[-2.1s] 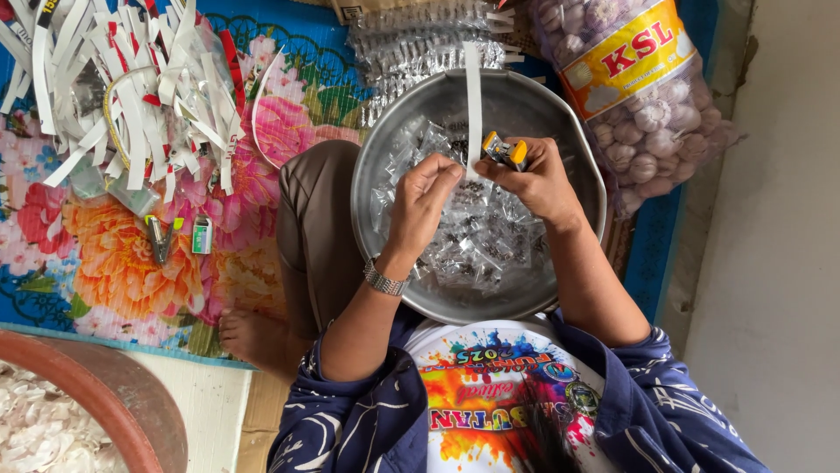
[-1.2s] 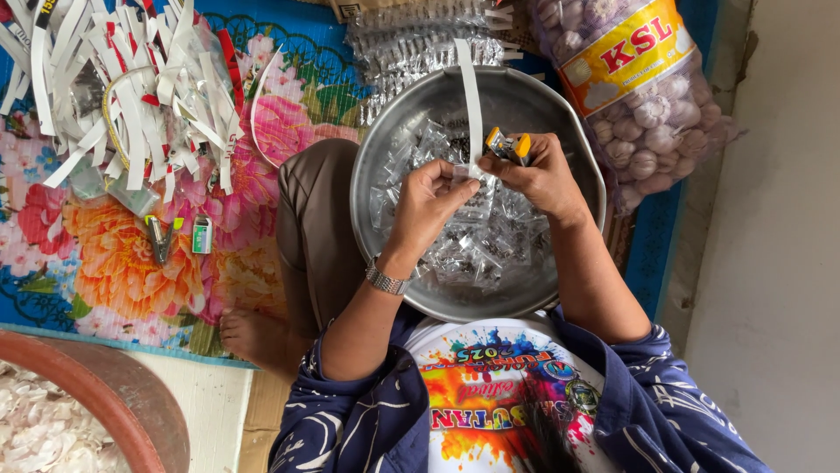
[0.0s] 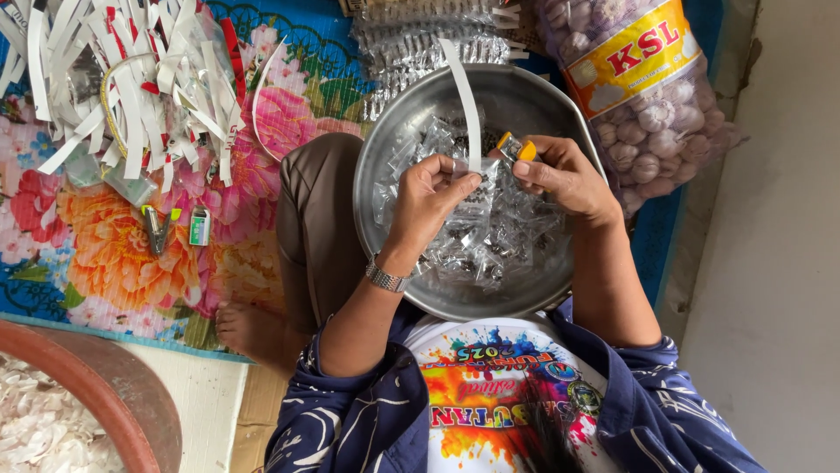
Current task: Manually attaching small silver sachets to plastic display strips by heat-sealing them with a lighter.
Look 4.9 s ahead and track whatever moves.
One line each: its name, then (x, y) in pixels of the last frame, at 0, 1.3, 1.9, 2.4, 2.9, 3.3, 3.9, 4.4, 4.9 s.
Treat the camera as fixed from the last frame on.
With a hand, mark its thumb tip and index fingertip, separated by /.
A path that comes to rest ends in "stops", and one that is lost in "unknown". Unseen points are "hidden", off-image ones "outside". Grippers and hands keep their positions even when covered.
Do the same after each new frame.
white display strip: (470, 112) (501, 99) (477, 106) (453, 95) (424, 92) (449, 99) (455, 107) (473, 107) (460, 109)
yellow and black stapler: (517, 150) (504, 176) (499, 184) (510, 105) (484, 96) (502, 136) (521, 126) (551, 122) (549, 124)
small clear peppercorn sachet: (478, 181) (472, 181) (466, 198) hidden hidden hidden hidden hidden hidden
small clear peppercorn sachet: hidden hidden hidden hidden hidden (471, 164) (481, 164) (486, 152) (487, 151)
left hand: (480, 179)/(470, 173) (485, 195)/(482, 160) (484, 184)/(477, 172) (451, 159)/(447, 148) (438, 155)/(441, 121) (469, 156)/(467, 160) (476, 152)/(473, 159) (488, 168)/(478, 167) (481, 165)/(476, 164)
right hand: (516, 168)/(513, 170) (485, 203)/(484, 174) (470, 208)/(469, 189) (493, 124)/(501, 109) (472, 125)/(486, 101) (477, 185)/(499, 171) (490, 155)/(499, 151) (502, 140)/(513, 137) (500, 141)/(512, 137)

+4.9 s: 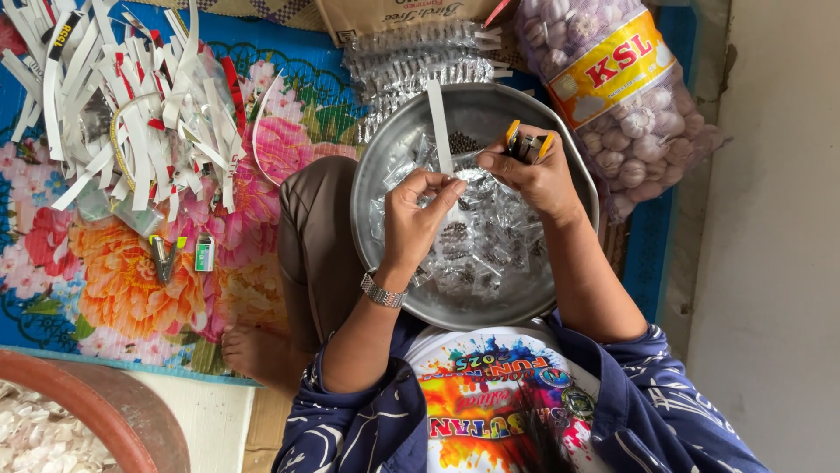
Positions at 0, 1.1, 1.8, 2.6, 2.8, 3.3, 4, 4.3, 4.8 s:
white display strip: (441, 137) (436, 140) (422, 140) (430, 133) (432, 134) (439, 131) (449, 132) (453, 120) (460, 117)
yellow and black stapler: (528, 145) (530, 143) (522, 151) (503, 162) (506, 162) (492, 169) (542, 137) (503, 158) (499, 159)
small clear peppercorn sachet: (470, 173) (469, 163) (460, 167) (459, 188) (461, 190) (456, 189) (451, 194) (457, 189) (457, 185)
left hand: (464, 187)/(460, 186) (446, 178)/(457, 184) (441, 175)/(445, 177) (455, 181)/(452, 183) (457, 183)/(456, 184) (450, 176)/(463, 168) (466, 198)/(456, 168) (466, 202)/(460, 167) (471, 197)/(456, 165)
right hand: (482, 162)/(494, 159) (487, 162)/(496, 156) (479, 165)/(491, 168) (469, 189)/(478, 179) (469, 180)/(478, 177) (458, 194)/(470, 193) (501, 150)/(501, 149) (468, 177)/(480, 181) (464, 174)/(474, 175)

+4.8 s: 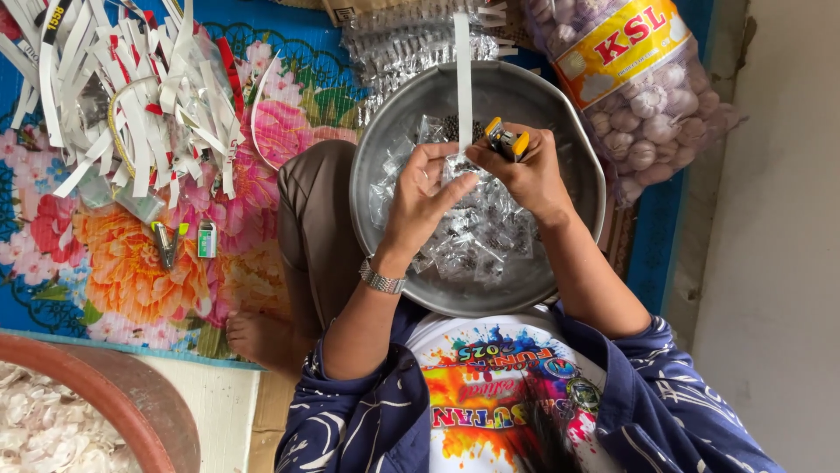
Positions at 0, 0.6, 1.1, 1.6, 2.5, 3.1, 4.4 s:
yellow and black stapler: (505, 141) (515, 145) (517, 144) (515, 147) (516, 130) (496, 165) (491, 174)
left hand: (475, 181)/(460, 147) (470, 173)/(464, 165) (468, 169)/(466, 168) (467, 172)/(466, 168) (462, 167)/(460, 166) (460, 166)/(457, 169) (479, 178)/(467, 153)
right hand: (468, 156)/(478, 157) (472, 160)/(488, 165) (474, 160)/(492, 165) (474, 164)/(493, 169) (487, 149)/(492, 143) (472, 192)/(476, 167) (465, 201)/(472, 181)

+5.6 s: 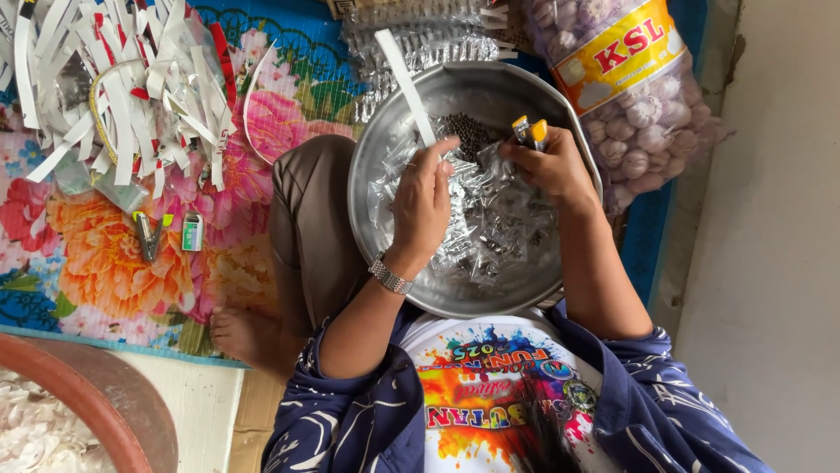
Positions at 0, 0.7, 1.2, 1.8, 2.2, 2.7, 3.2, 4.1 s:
white display strip: (415, 102) (429, 118) (433, 111) (423, 122) (438, 103) (463, 95) (449, 110) (466, 88)
yellow and black stapler: (529, 133) (519, 150) (503, 166) (509, 152) (495, 161) (502, 153) (502, 155) (492, 157)
small clear peppercorn sachet: (495, 162) (475, 177) (470, 179) (474, 181) (468, 184) (474, 182) (463, 186) (460, 180)
left hand: (442, 164)/(456, 138) (464, 159)/(476, 168) (459, 162)/(476, 177) (473, 165)/(476, 164) (465, 161)/(482, 148) (490, 178)/(488, 129) (458, 183)/(456, 173) (466, 177)/(455, 152)
right hand: (505, 149)/(513, 154) (487, 168)/(489, 159) (479, 197)/(481, 184) (481, 177)/(490, 172) (467, 189)/(473, 178) (473, 180)/(483, 173) (466, 177)/(478, 174) (467, 177)/(474, 177)

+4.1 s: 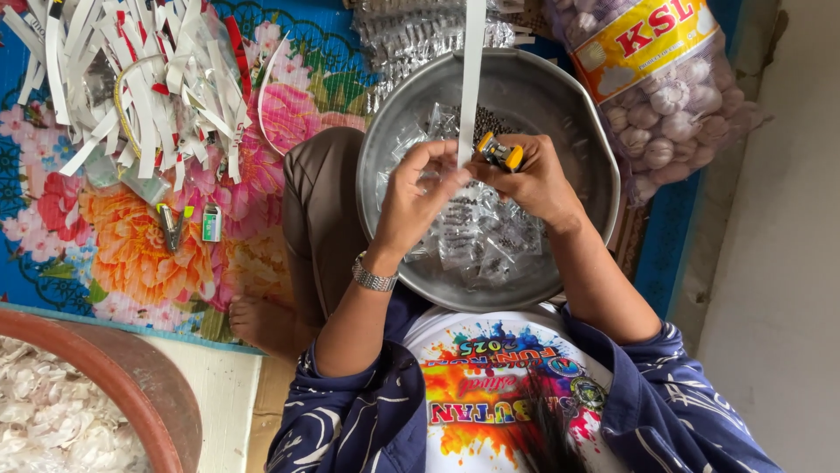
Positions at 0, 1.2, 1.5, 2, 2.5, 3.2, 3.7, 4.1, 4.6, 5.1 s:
white display strip: (471, 81) (491, 82) (490, 92) (484, 93) (477, 86) (501, 83) (488, 84) (517, 77) (382, 47) (438, 66)
yellow and black stapler: (499, 152) (515, 146) (513, 148) (510, 141) (496, 160) (484, 172) (485, 183) (484, 176) (474, 297) (513, 196)
small clear peppercorn sachet: (466, 176) (467, 174) (467, 175) (466, 173) (460, 171) (455, 173) (451, 183) (450, 179) hidden hidden
left hand: (470, 174)/(461, 148) (471, 182)/(458, 162) (471, 176)/(460, 168) (469, 177)/(461, 169) (462, 176)/(454, 168) (465, 181)/(458, 172) (475, 195)/(466, 162) (473, 177)/(475, 159) (388, 119)/(396, 126) (434, 142)/(439, 151)
right hand: (473, 173)/(481, 173) (473, 163)/(489, 167) (473, 165)/(490, 171) (481, 159)/(491, 157) (482, 184)/(476, 164) (460, 199)/(470, 180) (458, 212)/(467, 194) (454, 208)/(458, 188) (468, 316)/(463, 303) (508, 222)/(510, 213)

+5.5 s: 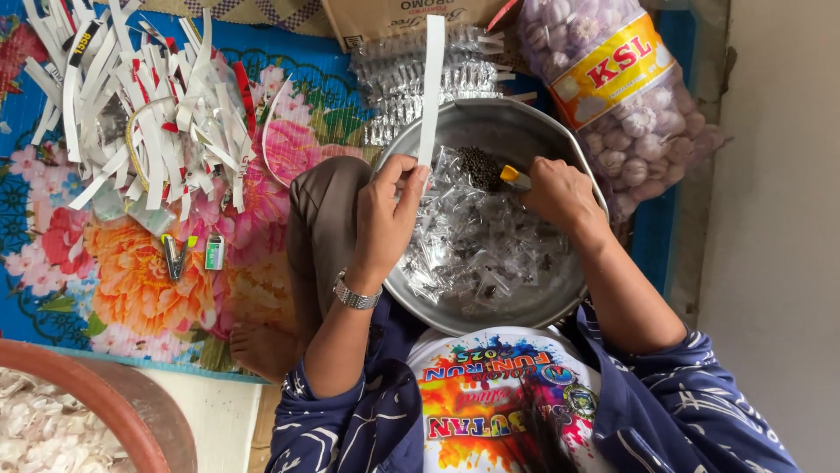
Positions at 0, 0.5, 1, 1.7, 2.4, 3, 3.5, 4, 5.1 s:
white display strip: (432, 97) (441, 111) (250, 63) (219, 83) (310, 20) (408, 53) (424, 49) (413, 59) (411, 65)
yellow and black stapler: (516, 179) (506, 164) (516, 139) (505, 176) (476, 162) (485, 131) (486, 132) (484, 133) (469, 118)
small clear peppercorn sachet: hidden (479, 194) (416, 212) (395, 236) (395, 199) (425, 163) (417, 166) stops
left hand: (423, 168)/(426, 174) (466, 196)/(471, 179) (367, 218)/(383, 208) (361, 247)/(385, 220) (395, 232)/(367, 103) (421, 165)/(415, 125) (439, 192)/(424, 159) (434, 187)/(422, 161) (393, 164)/(407, 167)
right hand: (524, 201)/(540, 184) (500, 209)/(511, 190) (464, 203)/(493, 197) (414, 203)/(455, 218) (405, 187)/(419, 189) (438, 157)/(452, 166) (436, 156)/(453, 159) (436, 155)/(446, 151) (421, 148)/(445, 156)

